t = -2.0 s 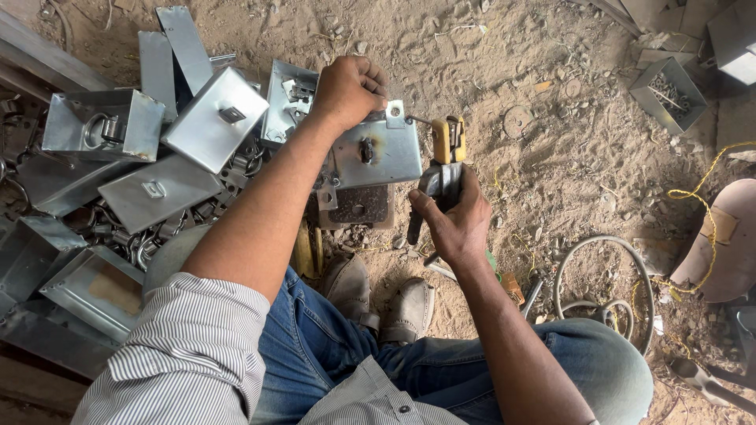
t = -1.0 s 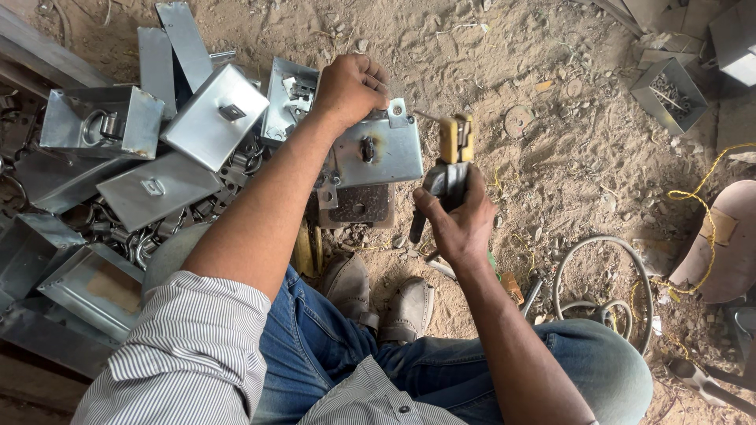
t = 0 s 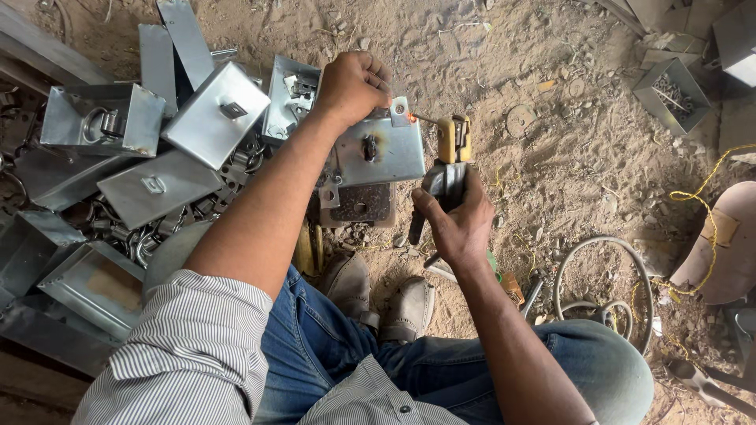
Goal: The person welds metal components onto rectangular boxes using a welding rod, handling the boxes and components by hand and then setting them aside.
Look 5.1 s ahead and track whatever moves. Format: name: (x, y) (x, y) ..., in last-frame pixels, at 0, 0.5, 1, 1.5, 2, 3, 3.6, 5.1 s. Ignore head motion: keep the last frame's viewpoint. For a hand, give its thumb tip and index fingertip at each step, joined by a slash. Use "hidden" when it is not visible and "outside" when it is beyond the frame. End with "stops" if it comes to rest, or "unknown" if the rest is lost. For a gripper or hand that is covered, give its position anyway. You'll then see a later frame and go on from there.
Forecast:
yellow and black welding electrode holder: (449, 171) (449, 177) (476, 163) (474, 165) (466, 164) (414, 180) (415, 183) (431, 181)
left hand: (387, 97)/(387, 81) (375, 76)/(378, 66) (385, 96)/(385, 81) (391, 106)/(391, 89) (370, 76)/(379, 76) (451, 249)/(405, 208) (446, 247)/(411, 211) (451, 252)/(414, 205)
right hand: (421, 195)/(445, 186) (419, 195)/(445, 184) (442, 182)/(469, 174) (439, 184)/(465, 170) (433, 188)/(461, 170) (402, 214)/(428, 164) (399, 217)/(428, 165) (409, 202)/(437, 164)

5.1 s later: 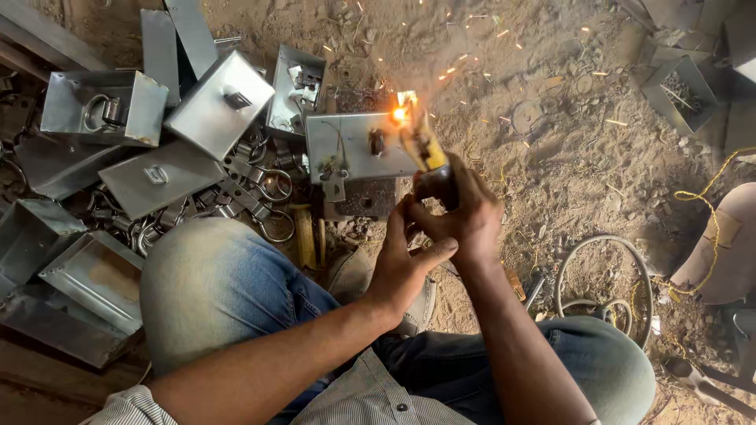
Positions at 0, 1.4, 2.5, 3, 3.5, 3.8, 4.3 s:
yellow and black welding electrode holder: (433, 171) (454, 170) (459, 171) (458, 171) (470, 169) (470, 170) (496, 168)
left hand: (452, 243)/(416, 196) (457, 251)/(429, 203) (463, 265)/(444, 231) (460, 264)/(437, 229) (463, 265)/(441, 220) (463, 264)/(442, 224) (465, 268)/(449, 235)
right hand: (411, 192)/(441, 155) (430, 201)/(444, 192) (432, 198)/(452, 181) (434, 192)/(445, 187) (438, 192)/(459, 177) (438, 194)/(458, 176) (458, 186)/(482, 176)

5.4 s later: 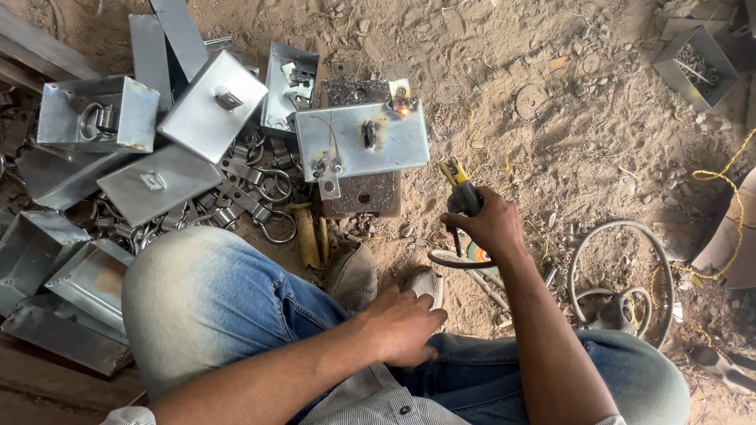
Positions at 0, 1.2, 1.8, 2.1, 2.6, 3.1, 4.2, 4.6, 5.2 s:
yellow and black welding electrode holder: (465, 196) (443, 206) (460, 173) (456, 175) (453, 193) stops
left hand: (431, 361)/(430, 320) (413, 376)/(423, 335) (416, 372)/(421, 331) (415, 350)/(422, 310) (382, 275)/(407, 242) (297, 62)/(284, 52) (307, 90)/(305, 95) (307, 91)/(307, 104) (306, 91)/(299, 103)
right hand: (442, 222)/(467, 204) (444, 224)/(449, 200) (477, 188)/(475, 173) (461, 196)/(452, 180) (463, 187)/(459, 174) (443, 186)/(454, 161) (445, 134)/(426, 134) (437, 147)/(429, 137) (440, 150)/(425, 150)

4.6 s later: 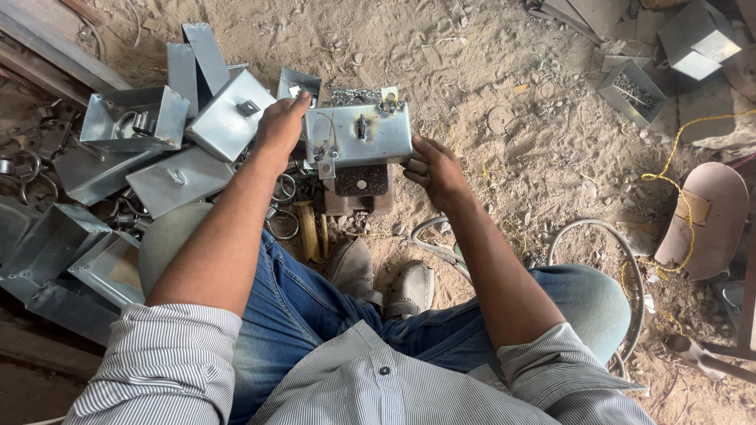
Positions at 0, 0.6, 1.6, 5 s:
metal box with welded tabs: (358, 135) (359, 135) (382, 115) outside
left hand: (305, 95)/(306, 110) (304, 97)/(298, 113) (313, 72)/(321, 83) (270, 142)/(271, 131)
right hand: (418, 138)/(413, 136) (421, 142)/(410, 148) (439, 142)/(435, 131) (646, 325)/(662, 304)

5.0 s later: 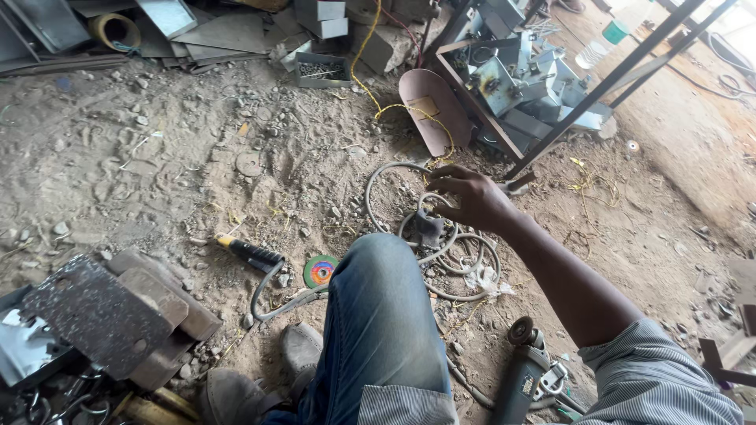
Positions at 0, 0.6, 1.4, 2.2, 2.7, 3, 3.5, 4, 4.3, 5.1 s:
left hand: (37, 373)/(35, 357) (27, 403)/(27, 383) (2, 422)/(5, 410) (0, 414)/(2, 400) (25, 399)/(26, 389) (29, 369)/(25, 360) outside outside outside outside
right hand: (435, 209)/(429, 188) (356, 223)/(340, 202) (248, 310)/(221, 289) (228, 320)/(200, 305) (235, 317)/(206, 301) (237, 316)/(209, 301) (232, 312)/(205, 295) (229, 319)/(204, 304) stops

